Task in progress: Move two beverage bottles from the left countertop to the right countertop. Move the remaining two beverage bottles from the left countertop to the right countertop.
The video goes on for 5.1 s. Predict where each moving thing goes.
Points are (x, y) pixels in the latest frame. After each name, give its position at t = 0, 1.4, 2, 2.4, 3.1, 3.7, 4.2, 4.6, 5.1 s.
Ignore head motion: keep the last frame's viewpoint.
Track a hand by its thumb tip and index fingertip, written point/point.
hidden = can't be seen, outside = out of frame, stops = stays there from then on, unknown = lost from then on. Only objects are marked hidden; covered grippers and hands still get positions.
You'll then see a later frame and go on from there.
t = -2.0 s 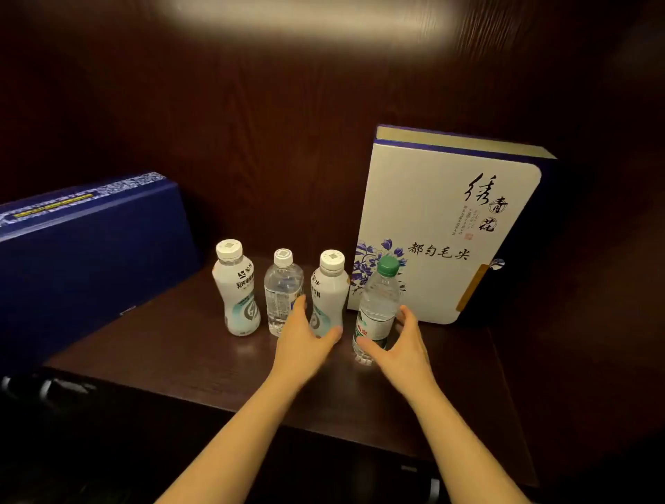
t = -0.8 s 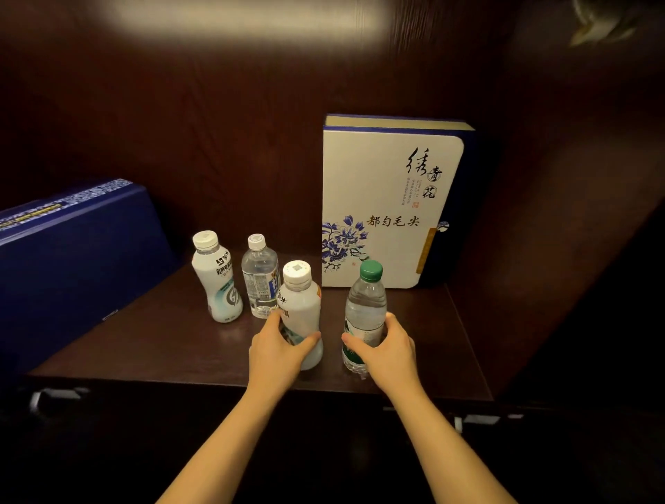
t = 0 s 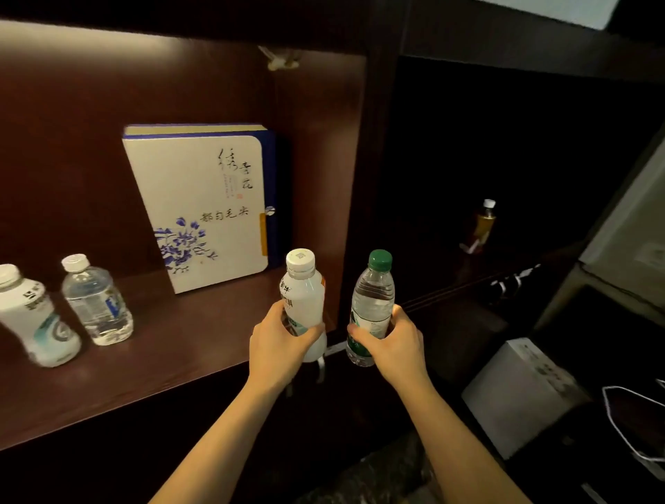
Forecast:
white drink bottle with white cap: (303, 306) (453, 243) (442, 225) (433, 226) (428, 232) stops
green-capped water bottle: (371, 308) (512, 255) (483, 225) (462, 225) (450, 227) (451, 226) (450, 232) stops
left hand: (323, 325)/(300, 301) (469, 257)/(444, 245) (457, 234)/(434, 225) (447, 234)/(425, 227) (442, 240)/(419, 234) (444, 243)/(416, 231) (439, 238)/(409, 226) (437, 230)/(412, 217) (319, 270)/(304, 262)
right hand: (349, 329)/(369, 309) (494, 265)/(509, 252) (473, 235)/(480, 224) (457, 236)/(459, 226) (447, 239)/(448, 227) (450, 239)/(451, 223) (470, 236)/(477, 215) (466, 225)/(469, 205) (376, 244)/(369, 233)

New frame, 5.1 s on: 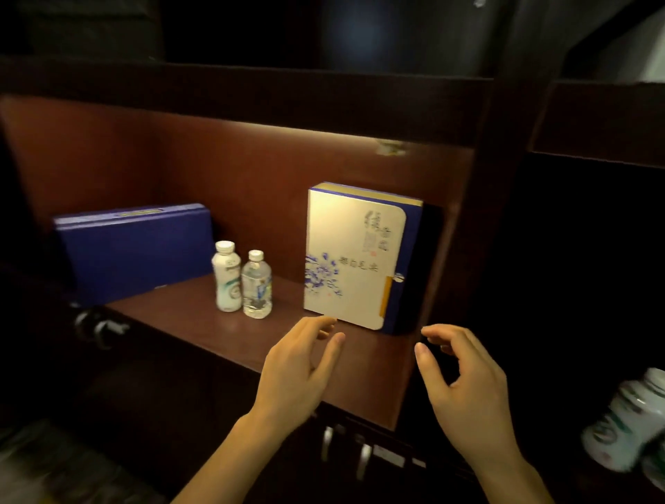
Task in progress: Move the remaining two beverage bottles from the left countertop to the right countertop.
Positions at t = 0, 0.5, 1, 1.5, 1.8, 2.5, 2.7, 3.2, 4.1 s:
white drink bottle with white cap: (226, 276) (226, 276) (226, 276) (230, 276) (229, 278) (209, 284) (204, 281) (276, 307) (542, 405)
clear bottle with blue label and white cap: (257, 285) (257, 285) (257, 285) (258, 285) (258, 284) (263, 278) (273, 274) (378, 318) (637, 444)
left hand: (340, 335)/(338, 322) (214, 314)/(211, 307) (219, 285)/(206, 283) (243, 279)/(224, 272) (242, 280)/(227, 275) (226, 287)/(211, 281) (223, 286)/(209, 277) (297, 328)/(287, 307) (569, 432)/(537, 399)
right hand: (420, 348)/(420, 333) (270, 316)/(271, 303) (257, 295)/(276, 279) (247, 295)/(263, 282) (247, 295)/(261, 282) (253, 289)/(266, 274) (261, 285)/(275, 270) (364, 333)/(380, 308) (629, 457)/(637, 434)

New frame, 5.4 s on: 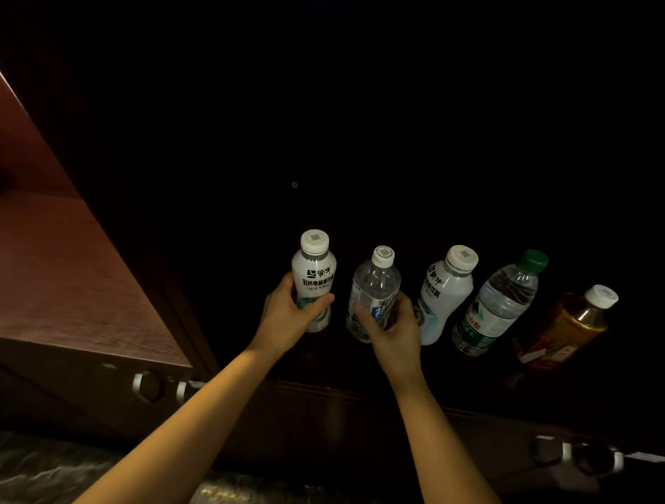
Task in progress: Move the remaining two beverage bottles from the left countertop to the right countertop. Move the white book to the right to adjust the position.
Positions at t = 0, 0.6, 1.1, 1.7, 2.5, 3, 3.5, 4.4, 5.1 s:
white book-shaped box with blue flowers: (99, 143) (99, 143) (99, 143) (99, 143) (99, 143) (129, 144) (117, 145) (37, 185) (1, 197)
left hand: (332, 298)/(310, 273) (299, 348)/(291, 315) (109, 402)/(123, 374) outside (36, 181)/(23, 165) (75, 161)/(79, 155) (50, 143)/(78, 155) outside/(6, 196) outside
right hand: (356, 307)/(384, 286) (356, 366)/(384, 334) (200, 397)/(227, 362) outside (152, 181)/(200, 164) (168, 176)/(221, 173) (173, 169)/(219, 175) (124, 216)/(186, 222) (93, 246)/(164, 234)

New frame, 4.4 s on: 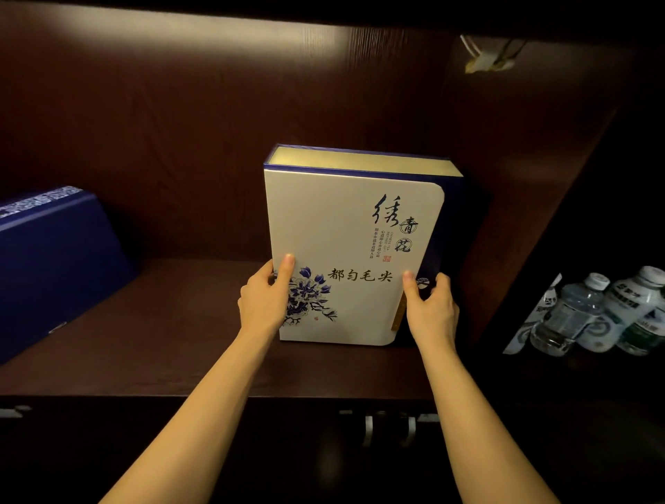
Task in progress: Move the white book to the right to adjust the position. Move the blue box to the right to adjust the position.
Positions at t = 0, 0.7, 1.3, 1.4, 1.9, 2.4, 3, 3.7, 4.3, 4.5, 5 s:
white book-shaped box with blue flowers: (355, 253) (356, 265) (348, 266) stops
blue gift box with patterned stripe: (57, 268) (57, 268) (57, 268) (57, 268) (57, 268) (57, 268) (46, 301) (52, 304) (38, 313) (28, 315) (4, 312)
left hand: (286, 255)/(293, 264) (293, 286)/(285, 279) (179, 346)/(171, 319) (140, 358)/(134, 324) outside outside outside outside outside outside outside
right hand: (409, 271)/(435, 270) (403, 298)/(446, 281) (319, 348)/(336, 309) (290, 358)/(298, 320) (123, 376)/(122, 340) (30, 301)/(48, 267) (11, 222)/(54, 198) (4, 216)/(53, 196) outside/(16, 194) outside/(15, 196) outside

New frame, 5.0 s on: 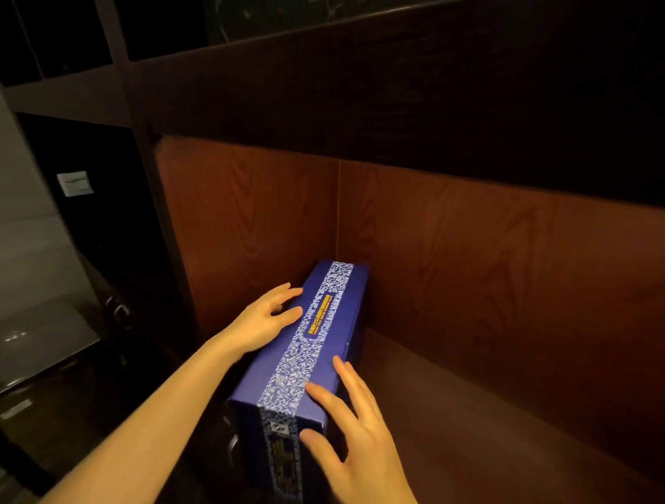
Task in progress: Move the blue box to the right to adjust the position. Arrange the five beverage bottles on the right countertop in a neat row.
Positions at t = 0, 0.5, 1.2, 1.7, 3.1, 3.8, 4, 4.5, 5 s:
blue gift box with patterned stripe: (306, 369) (331, 378) (395, 382) (392, 387) (385, 375) (373, 405) (373, 405) (373, 405) hidden
left hand: (301, 309)/(302, 287) (317, 329)/(319, 304) (352, 303)/(340, 280) (345, 295)/(322, 275) (322, 308)/(288, 287) (350, 379)/(344, 339) (399, 462)/(393, 401) unknown
right hand: (295, 439)/(301, 387) (364, 429)/(357, 392) (514, 398)/(492, 373) (507, 393)/(492, 368) (505, 347)/(486, 347) (533, 453)/(546, 414) outside unknown

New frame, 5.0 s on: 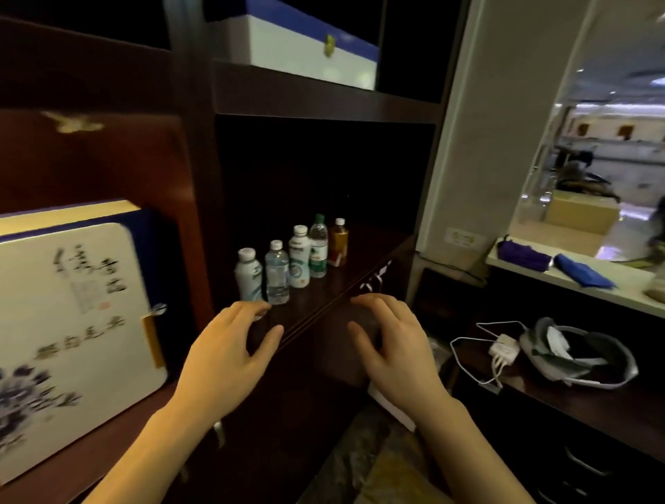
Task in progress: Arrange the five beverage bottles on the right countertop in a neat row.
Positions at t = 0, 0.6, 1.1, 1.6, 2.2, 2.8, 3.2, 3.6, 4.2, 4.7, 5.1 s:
left hand: (283, 327)/(272, 304) (364, 276)/(354, 264) (345, 263)/(334, 253) (340, 264)/(317, 252) (327, 267)/(311, 257) (333, 260)/(313, 261) (333, 258)/(316, 260) (334, 258)/(314, 261) (322, 282)/(307, 283) (299, 279)/(267, 282) (289, 278)/(267, 279)
right hand: (352, 323)/(352, 300) (407, 270)/(404, 259) (378, 249)/(378, 238) (362, 250)/(362, 238) (342, 255)/(340, 242) (341, 252)/(341, 240) (342, 253)/(341, 240) (341, 254)/(341, 242) (351, 240)/(350, 227) (314, 270)/(310, 249) (299, 272)/(300, 260)

